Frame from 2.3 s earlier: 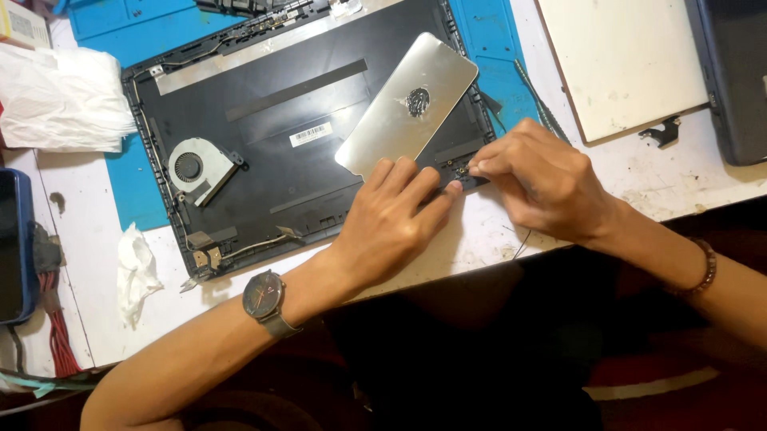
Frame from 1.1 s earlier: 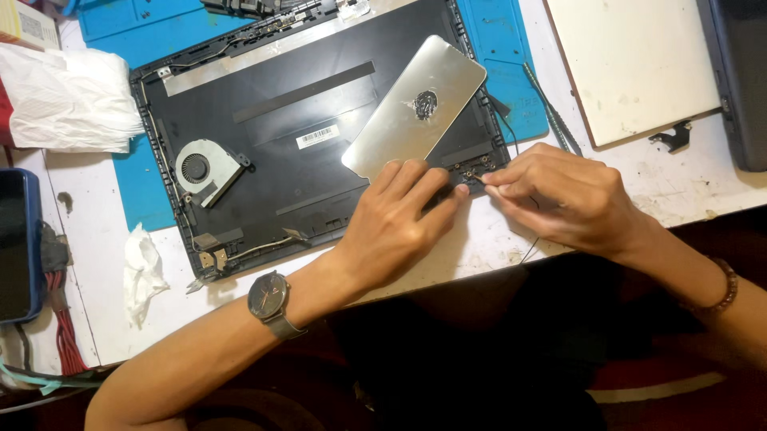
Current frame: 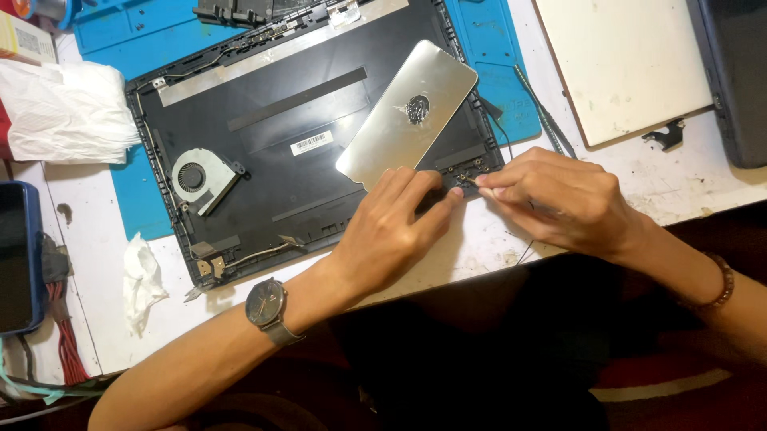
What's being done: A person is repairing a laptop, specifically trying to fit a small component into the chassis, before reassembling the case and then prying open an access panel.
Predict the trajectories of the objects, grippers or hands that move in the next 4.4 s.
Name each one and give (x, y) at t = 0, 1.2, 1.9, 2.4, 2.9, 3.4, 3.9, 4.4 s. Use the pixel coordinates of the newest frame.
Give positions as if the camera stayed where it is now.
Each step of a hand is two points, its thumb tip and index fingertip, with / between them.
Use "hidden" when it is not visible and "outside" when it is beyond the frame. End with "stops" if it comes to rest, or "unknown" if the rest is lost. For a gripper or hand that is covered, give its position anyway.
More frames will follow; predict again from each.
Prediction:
right hand: (485, 197)/(498, 200) (485, 194)/(500, 201) (485, 195)/(498, 197) (481, 195)/(497, 200) (475, 190)/(486, 206) (476, 192)/(487, 207) (490, 184)/(499, 190) (486, 175)/(495, 178)

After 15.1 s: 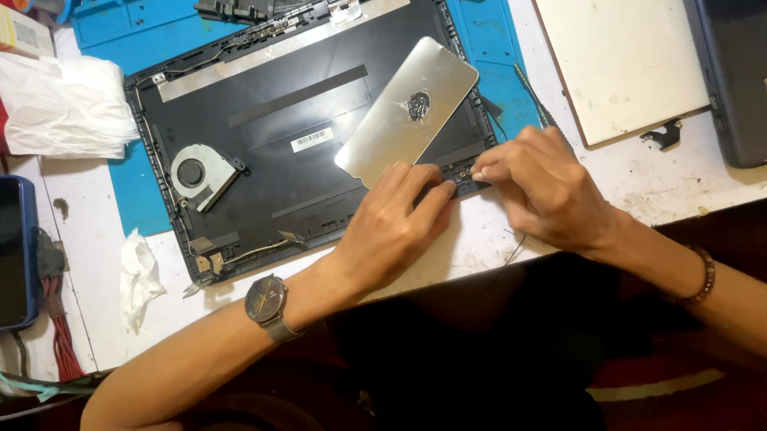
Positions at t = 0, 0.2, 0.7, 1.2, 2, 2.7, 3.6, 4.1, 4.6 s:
small thin wooden stick: (471, 175) (475, 174) (476, 176) (474, 178) (474, 176) (475, 174) (474, 174) (480, 165) (483, 162)
right hand: (488, 165)/(487, 180) (492, 165)/(494, 181) (486, 180)/(499, 189) (486, 187)/(499, 197) (489, 182)/(498, 192) (489, 173)/(497, 180) (487, 172)/(492, 183) (492, 166)/(504, 155) (493, 168)/(488, 150)

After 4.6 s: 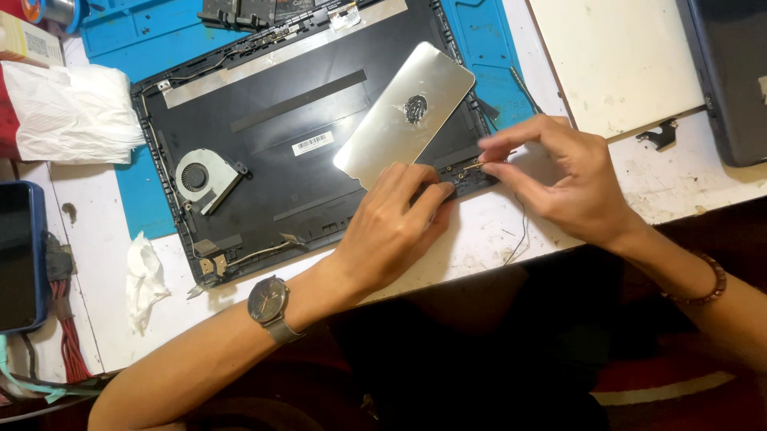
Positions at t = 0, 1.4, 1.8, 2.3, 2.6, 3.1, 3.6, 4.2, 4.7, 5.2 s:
small thin wooden stick: (481, 165) (471, 179) stops
right hand: (490, 171)/(485, 153) (479, 193)/(485, 182) (476, 196)/(486, 193) (480, 199)/(488, 197) (482, 189)/(490, 189) stops

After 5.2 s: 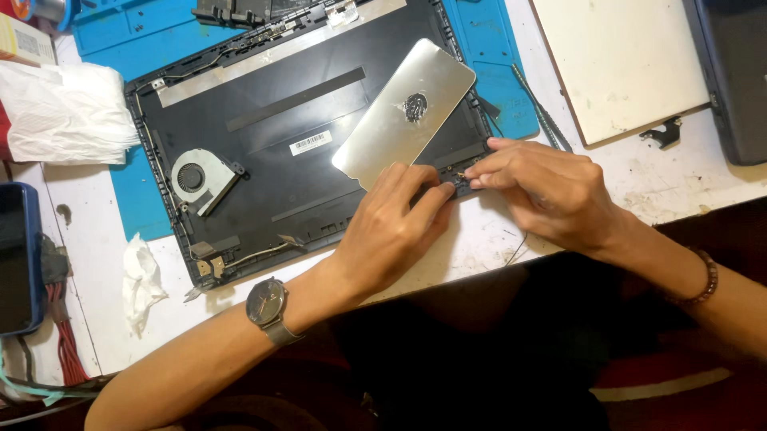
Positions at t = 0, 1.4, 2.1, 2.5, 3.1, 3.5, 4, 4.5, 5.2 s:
silver metal plate with dark glue blob: (404, 113) (404, 113) (404, 113) (404, 113) (395, 114) (402, 109) outside outside outside
small thin wooden stick: (467, 178) (499, 147) (533, 98) (525, 93) (531, 93) (517, 95) outside outside hidden
left hand: (446, 196)/(443, 187) (445, 196)/(452, 179) (452, 196)/(447, 186) (436, 184)/(435, 185) (397, 159)/(373, 97) (398, 165)/(363, 74) (414, 155)/(391, 95) (406, 147)/(387, 109) (401, 143)/(388, 114)
right hand: (481, 184)/(485, 187) (503, 162)/(517, 153) (530, 111)/(545, 98) (534, 107)/(520, 91) (541, 104)/(536, 89) (515, 122)/(512, 103) outside outside outside

